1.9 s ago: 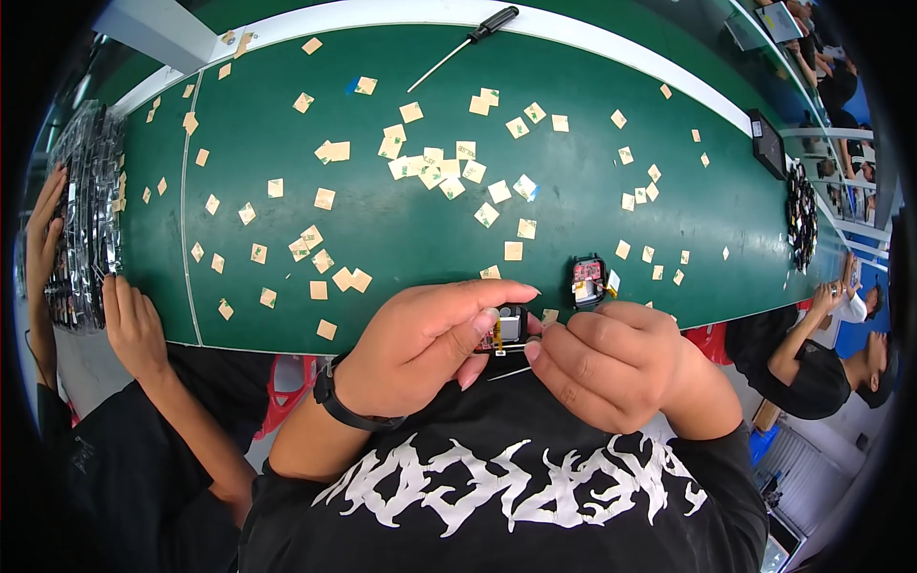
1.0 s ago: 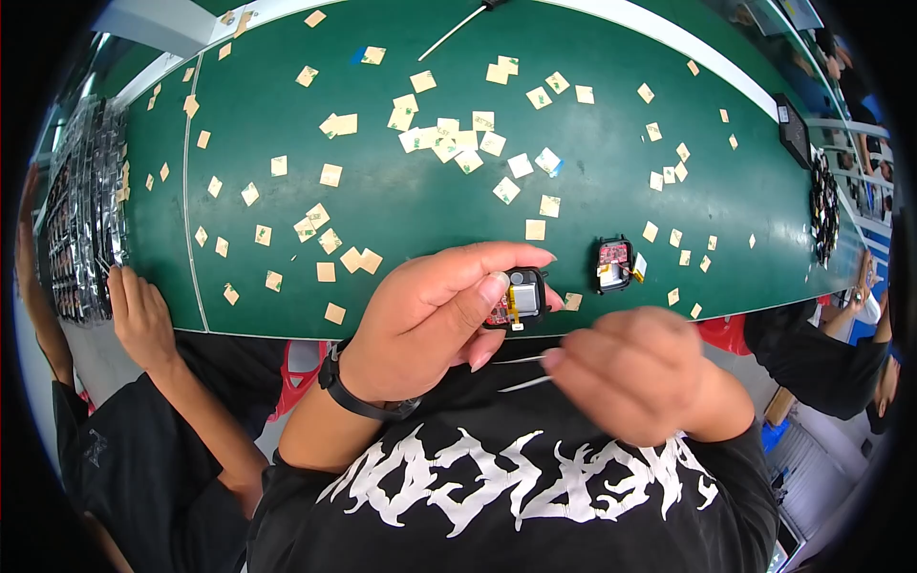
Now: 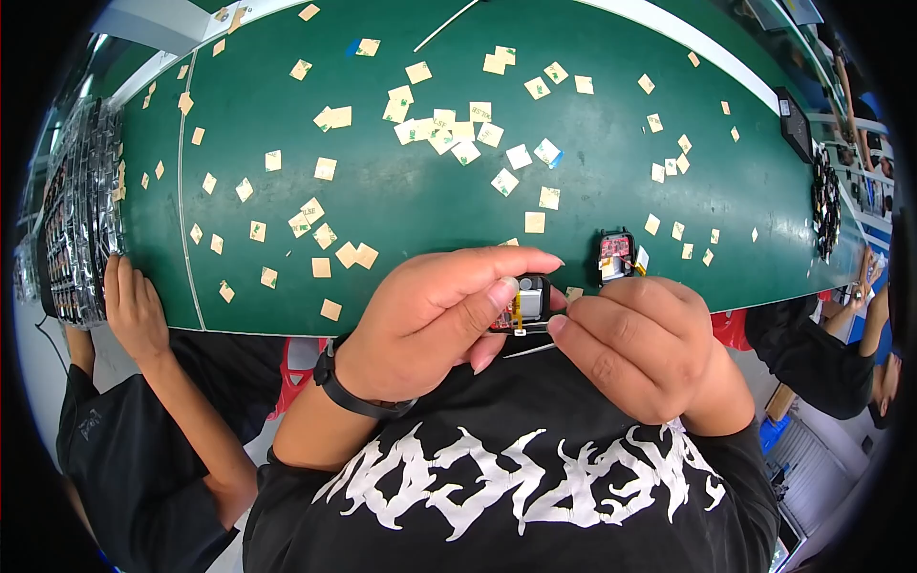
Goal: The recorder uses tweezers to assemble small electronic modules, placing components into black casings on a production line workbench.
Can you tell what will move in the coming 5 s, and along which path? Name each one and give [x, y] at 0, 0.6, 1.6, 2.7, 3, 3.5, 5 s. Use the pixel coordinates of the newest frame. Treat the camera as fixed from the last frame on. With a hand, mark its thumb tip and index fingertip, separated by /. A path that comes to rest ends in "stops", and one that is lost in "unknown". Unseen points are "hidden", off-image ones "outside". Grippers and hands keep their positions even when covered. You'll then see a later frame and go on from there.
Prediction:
metal tweezers: [547, 334] [562, 324] [558, 337] [564, 333] [562, 322] [566, 324] [557, 337]
left hand: [509, 281]/[546, 265] [502, 305]/[546, 260] [490, 319]/[552, 249] [510, 335]/[547, 249] [497, 324]/[541, 239] [491, 312]/[535, 243] [485, 338]/[545, 262]
right hand: [582, 332]/[572, 320] [599, 331]/[592, 308] [595, 364]/[582, 321] [588, 336]/[587, 310] [582, 323]/[581, 302] [595, 327]/[591, 300] [588, 349]/[578, 324]

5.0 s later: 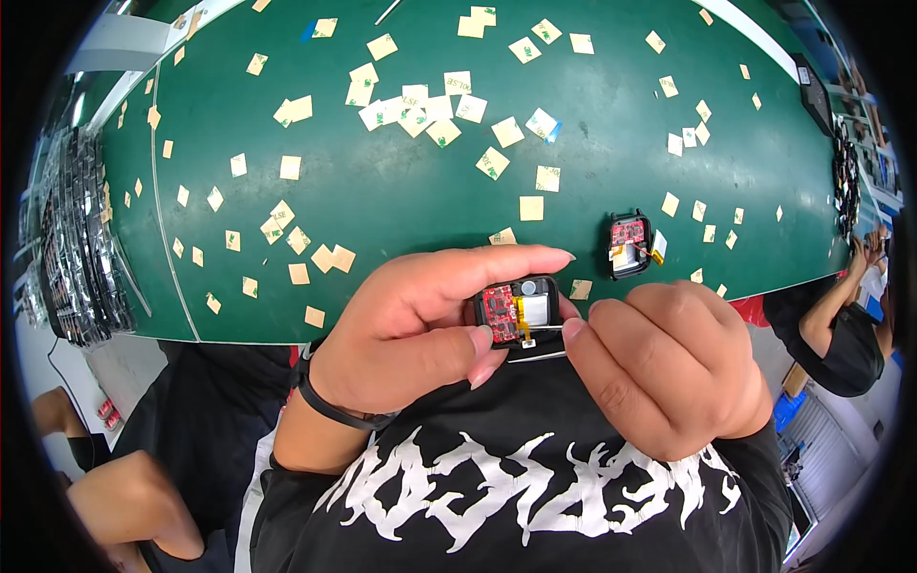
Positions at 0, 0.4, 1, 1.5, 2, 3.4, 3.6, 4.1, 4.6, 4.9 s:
black watch casing with red circuit board: [517, 311] [520, 323] [526, 334] [526, 328] stops
metal tweezers: [560, 341] [553, 359] [553, 370] [559, 363] [554, 365] [559, 367] [555, 363] [581, 356] [561, 359] [557, 359]
left hand: [478, 346]/[547, 254] [485, 357]/[552, 270] [484, 366]/[555, 283] [487, 358]/[561, 276] [482, 359]/[555, 271] [486, 352]/[562, 277] [485, 345]/[561, 276] [479, 351]/[563, 270] [496, 350]/[550, 263] [490, 353]/[545, 270]
right hand: [596, 352]/[584, 330] [593, 359]/[580, 342] [593, 352]/[577, 354] [606, 363]/[586, 342] [602, 367]/[583, 348] [597, 390]/[580, 346] [592, 390]/[576, 343] [612, 375]/[604, 342] [591, 357]/[582, 334] [592, 346]/[580, 335]

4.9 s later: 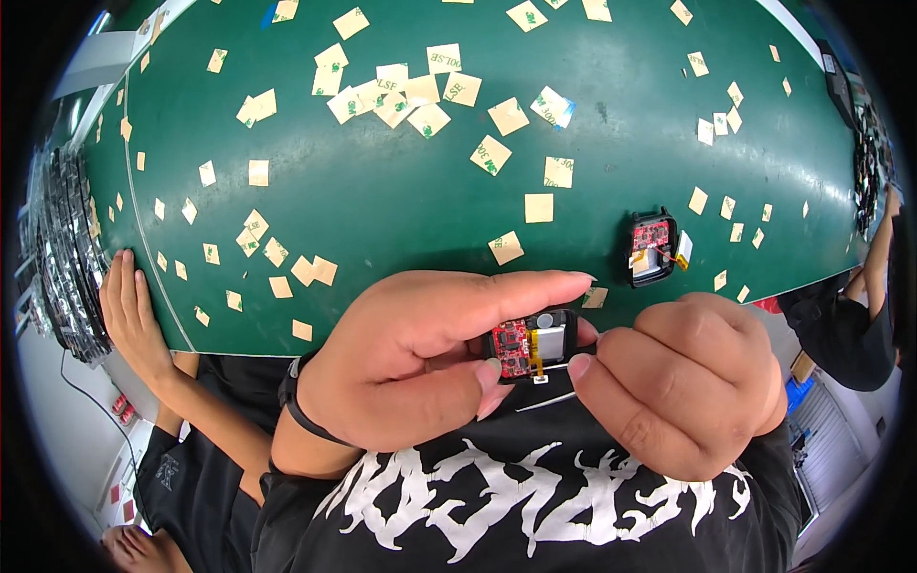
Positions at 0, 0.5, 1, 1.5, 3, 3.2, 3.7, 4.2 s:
black watch casing with red circuit board: [532, 345] [540, 354] [546, 356] [533, 334] [528, 328] stops
metal tweezers: [567, 380] [573, 384] [571, 388] [601, 394] [580, 370] [579, 373] [570, 370] [589, 381]
left hand: [492, 378]/[556, 277] [475, 370]/[570, 290] [472, 376]/[577, 303] [495, 359]/[558, 276] [496, 376]/[551, 259] [503, 372]/[552, 260] [491, 362]/[555, 256] [486, 368]/[557, 260]
right hand: [607, 362]/[594, 358] [609, 362]/[600, 356] [619, 379]/[603, 370] [632, 404]/[631, 376] [607, 375]/[605, 348] [612, 386]/[607, 353] [614, 380]/[603, 354] [619, 386]/[622, 359]

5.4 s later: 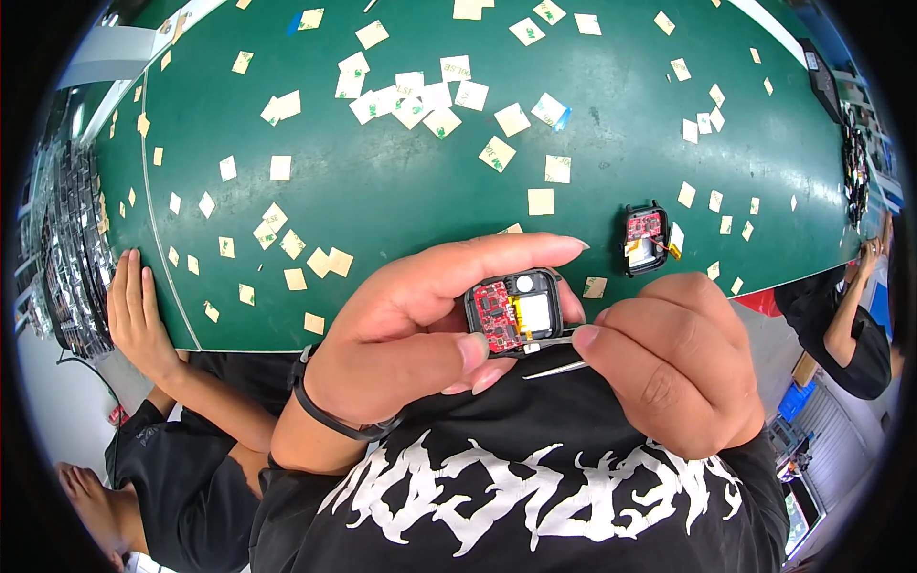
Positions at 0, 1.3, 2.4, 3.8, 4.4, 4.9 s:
black watch casing with red circuit board: [514, 311] [502, 310] [488, 317] [491, 297] stops
metal tweezers: [573, 352] [579, 354] [548, 359] [524, 334] [540, 348] [582, 329]
left hand: [501, 343]/[545, 236] [483, 354]/[536, 249] [460, 355]/[535, 252] [451, 314]/[530, 221] [452, 326]/[532, 229] [451, 326]/[531, 230]
right hand: [598, 349]/[593, 329] [614, 362]/[610, 333] [572, 368]/[568, 333] [575, 349]/[561, 316] [585, 356]/[576, 324] [614, 376]/[612, 335]

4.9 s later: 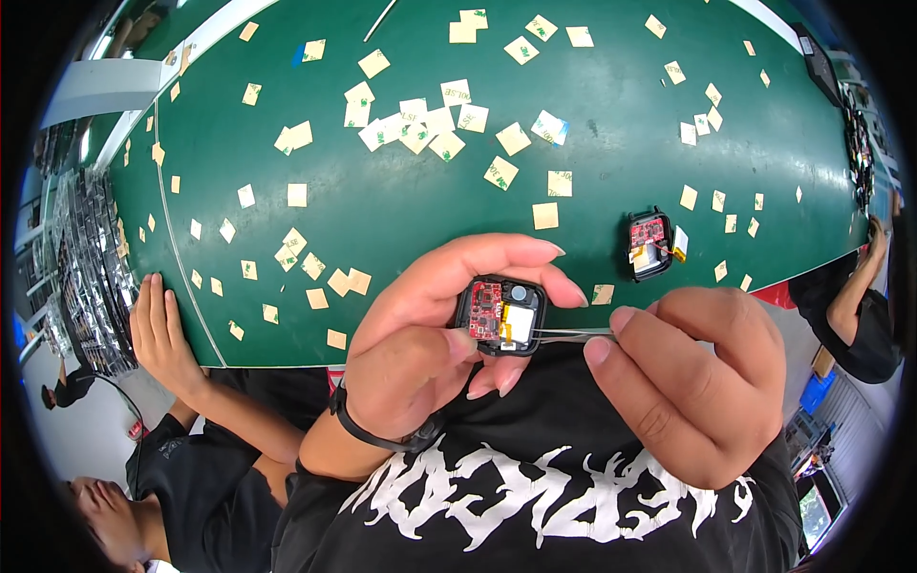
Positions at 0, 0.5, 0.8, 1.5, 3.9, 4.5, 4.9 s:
black watch casing with red circuit board: [502, 315] [504, 317] [503, 318] [507, 339] [513, 343] [517, 350] [527, 362]
metal tweezers: [587, 335] [555, 343] [552, 346] [556, 368] [557, 367] [570, 364] [568, 374]
left hand: [463, 337]/[537, 242] [471, 346]/[537, 245] [469, 349]/[536, 248] [487, 373]/[545, 272] [490, 399]/[555, 285] [516, 375]/[562, 282] [511, 378]/[574, 290]
right hand: [620, 379]/[615, 340] [588, 366]/[582, 363] [587, 369]/[580, 366] [589, 389]/[600, 394] [588, 405]/[603, 404] [604, 392]/[613, 396] [602, 397]/[609, 407]

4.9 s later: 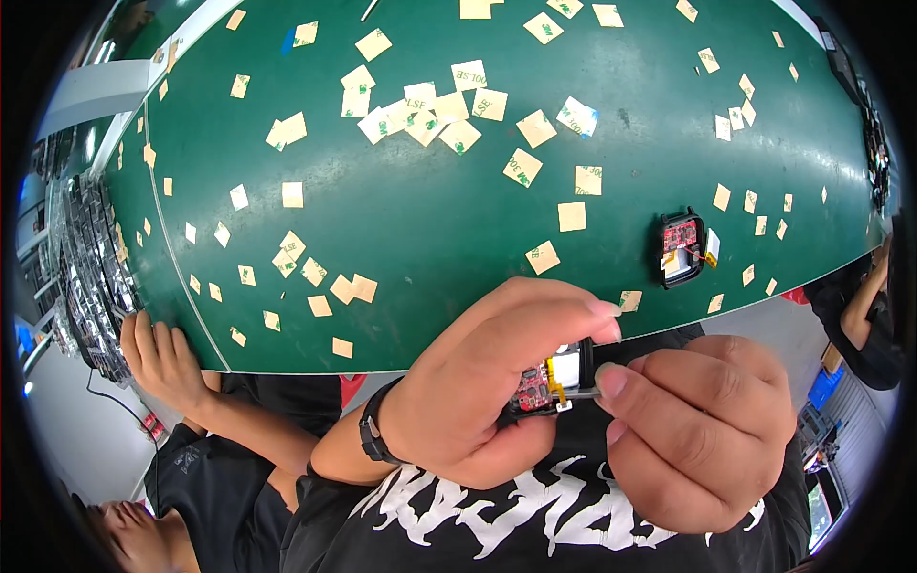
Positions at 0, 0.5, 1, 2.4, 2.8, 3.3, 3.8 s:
black watch casing with red circuit board: [549, 380] [548, 391] [551, 408] [548, 399] [539, 400] [545, 407] [552, 381]
metal tweezers: [592, 393] [594, 400] [594, 411] [589, 411] [586, 406] [587, 410] [607, 396]
left hand: [529, 390]/[605, 307] [522, 387]/[605, 324] [527, 393]/[620, 340] [527, 395]/[608, 333] [533, 384]/[600, 339] [534, 400]/[607, 347] [550, 388]/[600, 298]
right hand: [626, 417]/[634, 431] [623, 425]/[633, 445] [627, 426]/[640, 447] [624, 436]/[639, 452] [622, 433]/[637, 450] [629, 439]/[644, 453] [605, 402]/[634, 371]

